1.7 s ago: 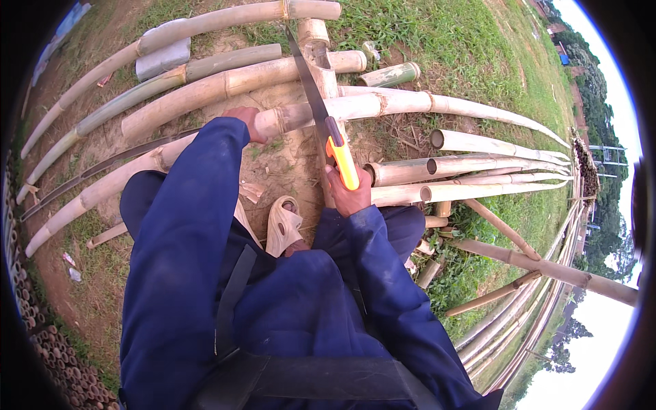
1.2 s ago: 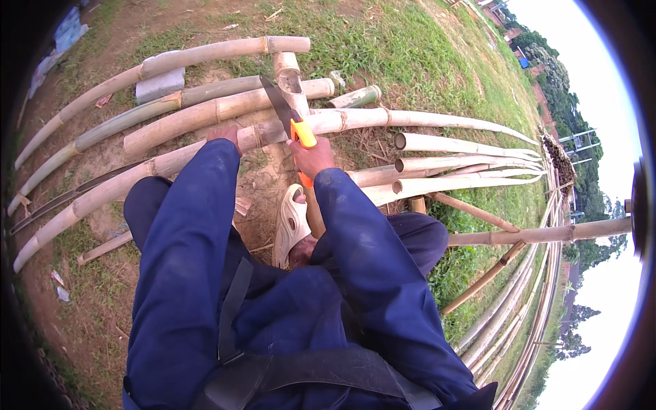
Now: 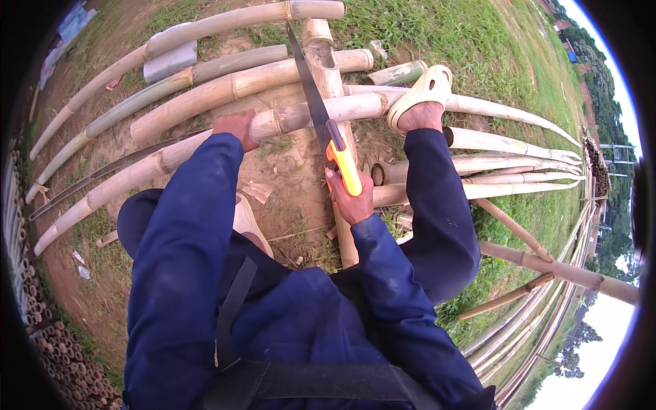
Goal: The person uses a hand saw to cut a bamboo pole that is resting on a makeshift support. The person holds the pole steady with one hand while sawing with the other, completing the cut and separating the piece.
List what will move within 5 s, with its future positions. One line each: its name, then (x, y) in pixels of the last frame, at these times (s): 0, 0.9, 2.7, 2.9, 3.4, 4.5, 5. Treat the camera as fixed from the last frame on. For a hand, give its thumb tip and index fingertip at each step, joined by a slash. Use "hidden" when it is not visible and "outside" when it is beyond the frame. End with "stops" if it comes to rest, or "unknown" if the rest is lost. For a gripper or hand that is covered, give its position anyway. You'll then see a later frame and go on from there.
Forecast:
hand saw with orange handle: (327, 126) (338, 178) (338, 169) (339, 171) (354, 204) (345, 186) (406, 254)
left hand: (257, 142)/(250, 119) (255, 143)/(251, 120) (250, 143)/(249, 121) (250, 146)/(249, 123) (252, 142)/(249, 120) (253, 141)/(247, 114) (251, 133)/(248, 106)
right hand: (330, 181)/(334, 184) (344, 234)/(346, 226) (341, 225)/(346, 225) (346, 229)/(350, 225) (362, 265)/(364, 255) (351, 246)/(355, 240) (425, 336)/(430, 315)

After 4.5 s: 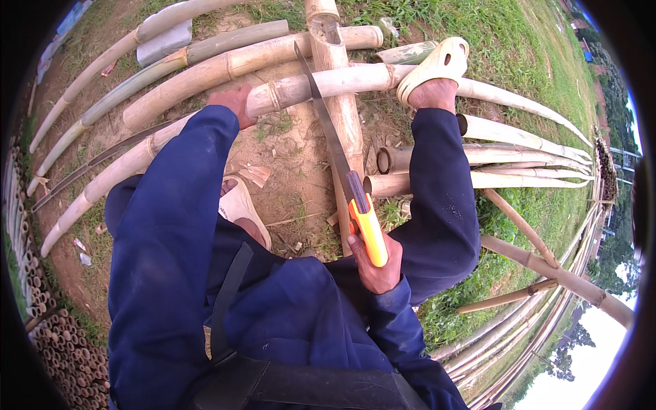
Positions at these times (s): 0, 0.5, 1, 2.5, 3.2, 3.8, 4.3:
hand saw with orange handle: (346, 174) (408, 253) (400, 206) (354, 127) (335, 120) (333, 141) (334, 156)
long pale bamboo pole: (266, 98) (262, 92) (267, 91) (271, 68) (267, 96) stops
left hand: (251, 121)/(245, 93) (249, 113)/(245, 84) (251, 110)/(251, 78) (254, 88)/(246, 59) (250, 117)/(246, 91) stops
right hand: (350, 240)/(354, 233) (421, 343)/(428, 321) (403, 289)/(408, 288) (360, 208)/(363, 201) (339, 181)/(343, 170) (330, 195)/(332, 189) (332, 210)/(335, 203)

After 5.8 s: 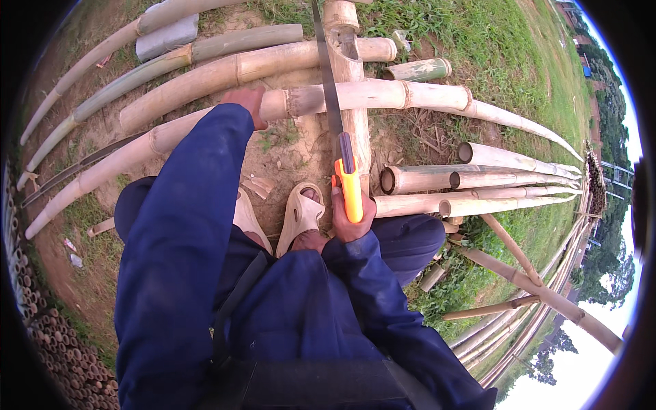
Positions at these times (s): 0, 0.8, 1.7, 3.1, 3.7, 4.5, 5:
hand saw with orange handle: (341, 138) (345, 167) (345, 204) (342, 184) (345, 137) (346, 175) (348, 187)
right hand: (334, 192)/(336, 189) (346, 228)/(349, 212) (345, 259)/(348, 245) (335, 235)/(338, 226) (336, 203)/(340, 199) (340, 244)/(343, 233) (343, 247)/(345, 241)

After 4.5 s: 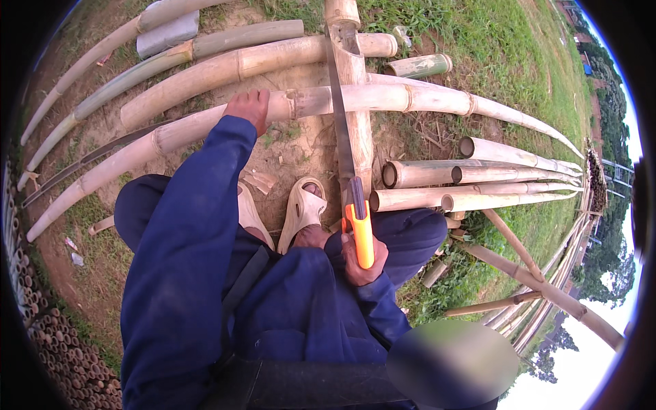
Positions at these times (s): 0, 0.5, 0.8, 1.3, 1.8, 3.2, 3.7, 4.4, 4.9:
hand saw with orange handle: (348, 169) (351, 181) (347, 173) (349, 183) (348, 187) (347, 157) (349, 168) (351, 178) (343, 112)
left hand: (264, 120)/(261, 98) (264, 122)/(261, 95) (264, 123)/(261, 96) (263, 123)/(260, 97) (263, 124)/(260, 97) (264, 122)/(257, 95) (263, 120)/(257, 93) (264, 120)/(259, 94) (273, 99)/(260, 79)
right hand: (344, 239)/(347, 227) (347, 241)/(348, 235) (339, 229)/(342, 223) (344, 243)/(347, 235) (344, 248)/(347, 236) (346, 223)/(347, 220) (343, 227)/(346, 224) (348, 234)/(351, 224) (335, 175)/(343, 165)

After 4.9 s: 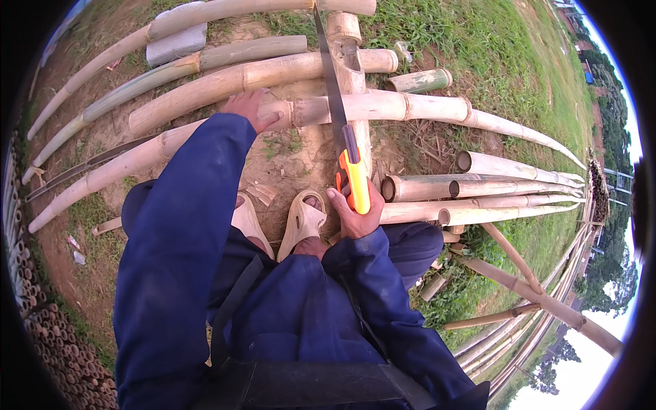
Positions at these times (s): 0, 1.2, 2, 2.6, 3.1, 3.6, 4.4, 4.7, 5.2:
hand saw with orange handle: (342, 128) (350, 204) (343, 140) (347, 179) (343, 130) (348, 148) (347, 161) (349, 160) (348, 182)
left hand: (276, 113)/(264, 93) (274, 100)/(257, 113) (275, 100)/(258, 110) (273, 98)/(259, 109) (272, 97)/(259, 107) (275, 99)/(260, 108) (273, 109)/(258, 119) (275, 102)/(260, 113) (272, 99)/(256, 111)
right hand: (334, 189)/(341, 179) (349, 263)/(352, 254) (335, 196)/(337, 199) (340, 234)/(344, 234) (341, 194)/(342, 193) (343, 206)/(346, 212) (340, 225)/(342, 223) (348, 228)/(351, 226) (344, 246)/(347, 248)

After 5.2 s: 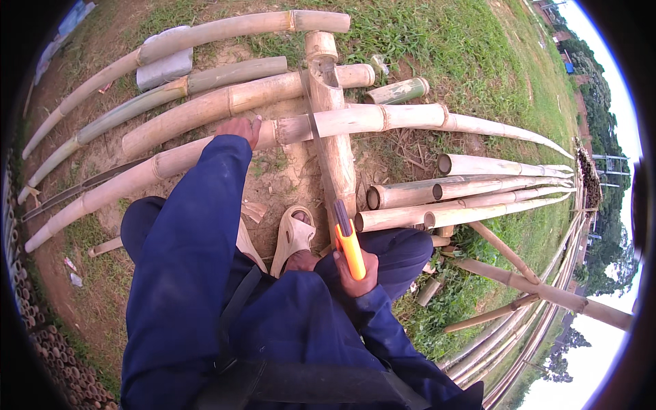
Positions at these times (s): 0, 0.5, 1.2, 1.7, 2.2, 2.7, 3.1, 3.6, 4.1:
hand saw with orange handle: (332, 193) (323, 179) (336, 193) (326, 166) (328, 164) (331, 162) (337, 215) stops
left hand: (256, 119)/(241, 132) (257, 115)/(247, 117) (258, 157)/(246, 126) (258, 158)/(246, 131) stops
right hand: (333, 254)/(337, 255) (320, 237)/(327, 228) (341, 251)/(344, 247) (327, 219)/(331, 212) (328, 218)/(331, 210) (338, 217)/(337, 209) (343, 273)/(346, 261) stops

